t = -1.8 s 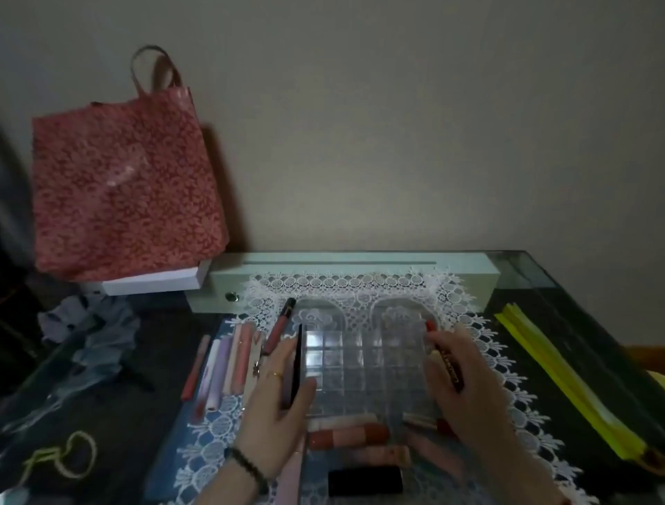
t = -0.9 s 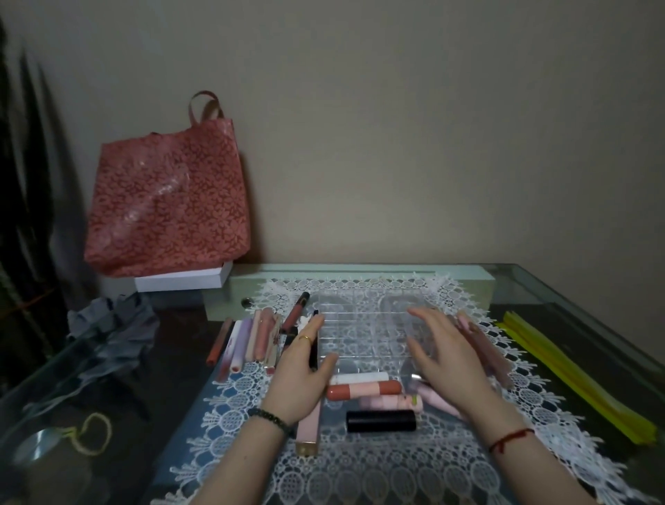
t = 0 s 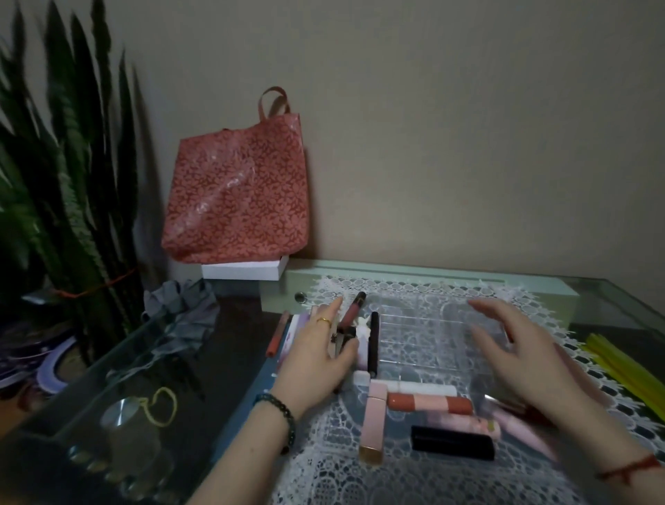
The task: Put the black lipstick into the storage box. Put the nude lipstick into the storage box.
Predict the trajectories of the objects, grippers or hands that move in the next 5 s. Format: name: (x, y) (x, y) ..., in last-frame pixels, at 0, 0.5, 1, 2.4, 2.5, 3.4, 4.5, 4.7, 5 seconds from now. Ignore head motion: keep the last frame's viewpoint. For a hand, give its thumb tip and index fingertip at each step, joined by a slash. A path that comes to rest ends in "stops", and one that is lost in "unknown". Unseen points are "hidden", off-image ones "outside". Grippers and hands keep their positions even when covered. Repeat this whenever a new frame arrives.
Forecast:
slim black lipstick: (373, 344) (373, 344) (375, 342) (508, 256) (503, 263) (497, 287) stops
nude lipstick with beige cap: hidden hidden hidden (582, 364) (582, 364) (582, 364) (582, 364) (589, 367) (599, 352)
left hand: (360, 335)/(344, 287) (381, 373)/(363, 304) (380, 367)/(359, 311) (505, 274)/(498, 266) (503, 279)/(495, 271) (502, 298)/(495, 287) (444, 306)/(438, 288) (441, 304)/(437, 287) (442, 299)/(440, 284)
right hand: (464, 326)/(459, 297) (359, 290)/(364, 288) (361, 309)/(374, 306) (509, 232)/(518, 216) (503, 241)/(506, 224) (495, 270)/(497, 253) (566, 358)/(566, 349) (572, 366)/(571, 353) (577, 346)/(589, 354)

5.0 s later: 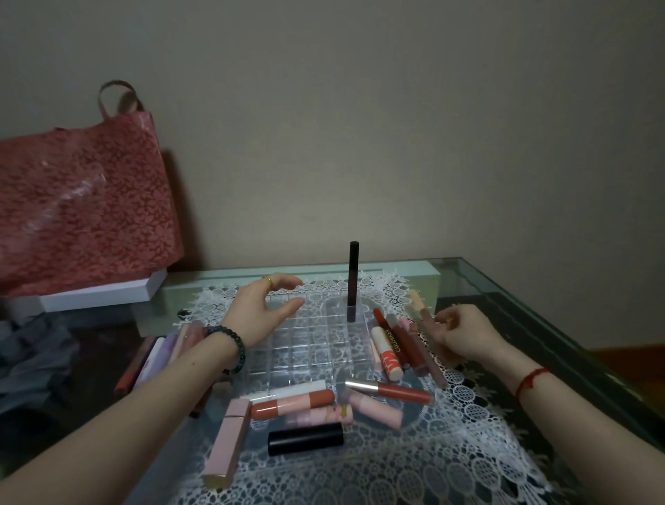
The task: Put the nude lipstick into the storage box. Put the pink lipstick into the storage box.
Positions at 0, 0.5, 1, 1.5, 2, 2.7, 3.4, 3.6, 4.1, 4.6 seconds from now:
nude lipstick with beige cap: (430, 324) (392, 268) (332, 243) (331, 257) (331, 268) (331, 281) stops
pink lipstick with charm: (429, 357) (429, 357) (429, 357) (429, 357) (429, 357) (429, 357) (429, 357) (429, 357) (427, 350) (430, 326)
left hand: (304, 298)/(303, 282) (356, 308)/(355, 288) (330, 278)/(327, 267) (337, 273)/(334, 265) (339, 279)/(335, 272) (338, 289)/(333, 281) (324, 289)/(321, 280) (330, 301)/(330, 291) (335, 319)/(337, 308) (336, 329)/(335, 307)
right hand: (422, 321)/(434, 325) (375, 286)/(380, 268) (345, 197)/(338, 203) (327, 220)/(327, 214) (327, 234)/(325, 226) (325, 246)/(323, 237) (385, 256)/(382, 245) (405, 296)/(404, 287) (423, 349)/(429, 347) (429, 346)/(429, 330)

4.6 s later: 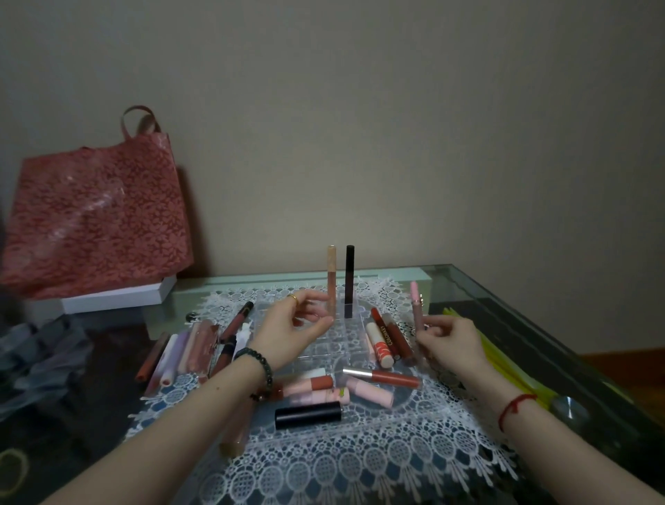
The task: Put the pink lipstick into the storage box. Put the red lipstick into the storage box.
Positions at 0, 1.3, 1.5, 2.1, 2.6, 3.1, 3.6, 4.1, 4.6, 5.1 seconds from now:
pink lipstick with charm: (418, 319) (324, 239) (318, 244) (312, 264) (314, 279) stops
left hand: (334, 319)/(333, 300) (328, 273)/(322, 261) (323, 263)/(318, 256) (319, 273)/(314, 267) (322, 290)/(317, 283) (319, 287)/(314, 278) (311, 276)/(308, 272) (366, 313)/(369, 308) (362, 321)/(368, 318) (351, 319)/(356, 314)
right hand: (417, 337)/(418, 323) (324, 208)/(321, 201) (321, 205)/(317, 200) (307, 233)/(307, 229) (307, 250)/(309, 246) (305, 246)/(308, 239) (355, 236)/(356, 232) (380, 292)/(383, 290) (375, 314)/(383, 314) (365, 309)/(382, 314)

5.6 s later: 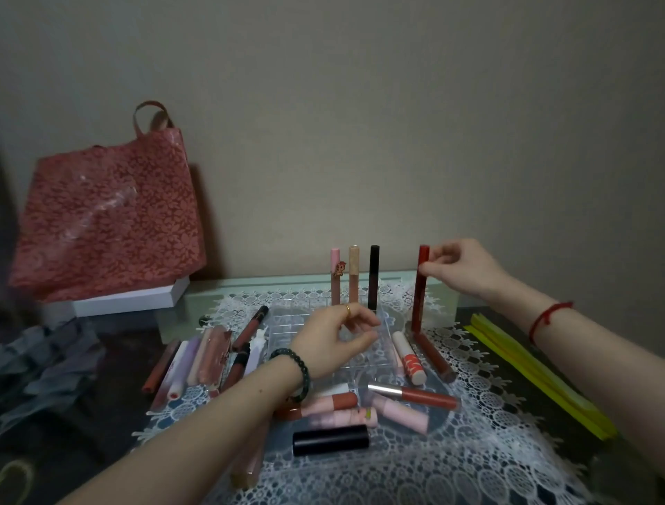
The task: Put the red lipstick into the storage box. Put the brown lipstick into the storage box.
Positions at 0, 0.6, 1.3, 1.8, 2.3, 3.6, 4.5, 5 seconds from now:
slim red lipstick: (420, 288) (338, 231) (309, 252) (314, 276) (316, 288) stops
left hand: (379, 332)/(385, 323) (349, 272)/(343, 257) (322, 273)/(315, 266) (324, 294)/(318, 287) (325, 302)/(320, 293) (169, 322)/(170, 304) (214, 396)/(186, 332) (217, 397)/(194, 337)
right hand: (416, 269)/(422, 267) (338, 210)/(338, 195) (306, 213)/(302, 204) (311, 244)/(307, 235) (312, 256)/(305, 248) (258, 283)/(247, 263) (211, 327)/(229, 321) (204, 323)/(227, 328)

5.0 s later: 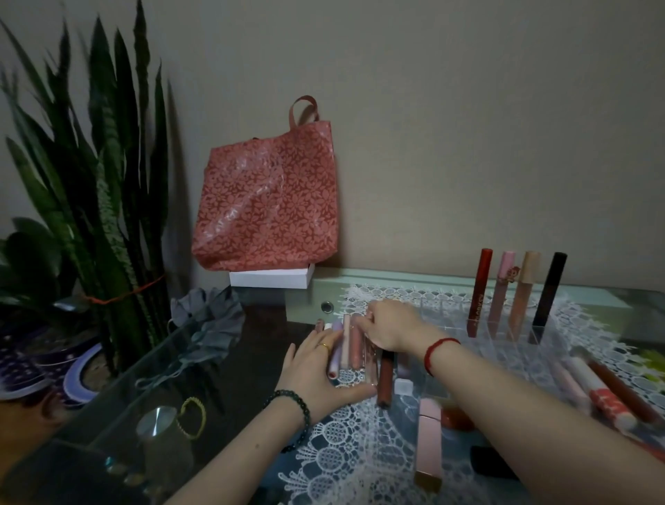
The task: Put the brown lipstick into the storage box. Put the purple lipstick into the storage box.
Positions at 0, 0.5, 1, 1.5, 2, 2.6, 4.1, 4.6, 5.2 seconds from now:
brown lipstick with metallic cap: (371, 354) (389, 327) (459, 250) (469, 264) (463, 284) (466, 288) stops
left hand: (379, 386)/(346, 322) (390, 372)/(380, 322) (454, 278)/(442, 264) (465, 287)/(455, 278) (464, 304)/(452, 290) (465, 306)/(456, 290) (379, 360)/(364, 322) (411, 389)/(384, 317) (416, 397)/(382, 325)
right hand: (352, 310)/(369, 318) (376, 289)/(378, 273) (449, 217)/(448, 205) (456, 233)/(454, 229) (451, 252)/(448, 246) (450, 261)/(449, 252) (388, 331)/(382, 320) (387, 326)/(390, 323) (381, 307)/(378, 290)

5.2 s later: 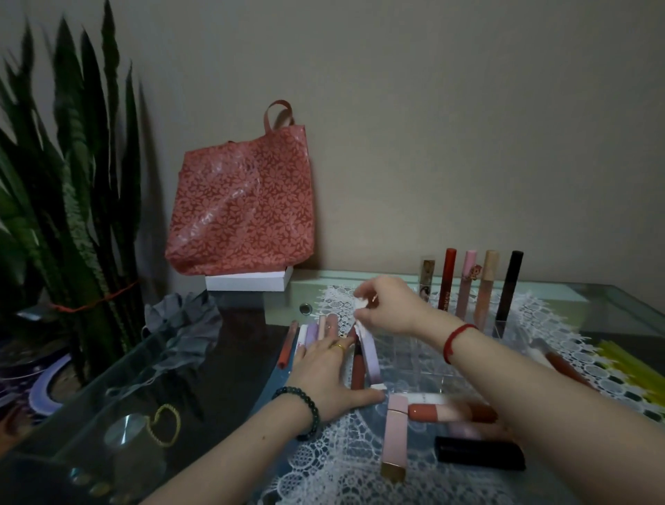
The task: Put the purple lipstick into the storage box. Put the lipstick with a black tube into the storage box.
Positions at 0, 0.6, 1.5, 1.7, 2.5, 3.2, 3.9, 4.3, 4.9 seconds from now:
purple lipstick with ornate white cap: (369, 353) (385, 351) (420, 266) (417, 274) (427, 285) stops
rose lipstick with black cap: (351, 333) (351, 333) hidden hidden hidden (359, 320) (347, 283) (389, 283) (406, 291)
left hand: (387, 393)/(355, 325) (392, 365)/(371, 376) (422, 281)/(412, 278) (417, 290)/(409, 288) (396, 290)/(391, 280) (371, 320)/(361, 310) (347, 290)/(340, 282) (392, 305)/(395, 286) (402, 311)/(407, 290)
right hand: (353, 307)/(351, 291) (363, 312)/(375, 301) (404, 233)/(400, 226) (401, 244)/(395, 233) (408, 248)/(399, 238) (453, 330)/(453, 305) (463, 344)/(461, 317) (442, 316)/(441, 292) (408, 289)/(407, 271)

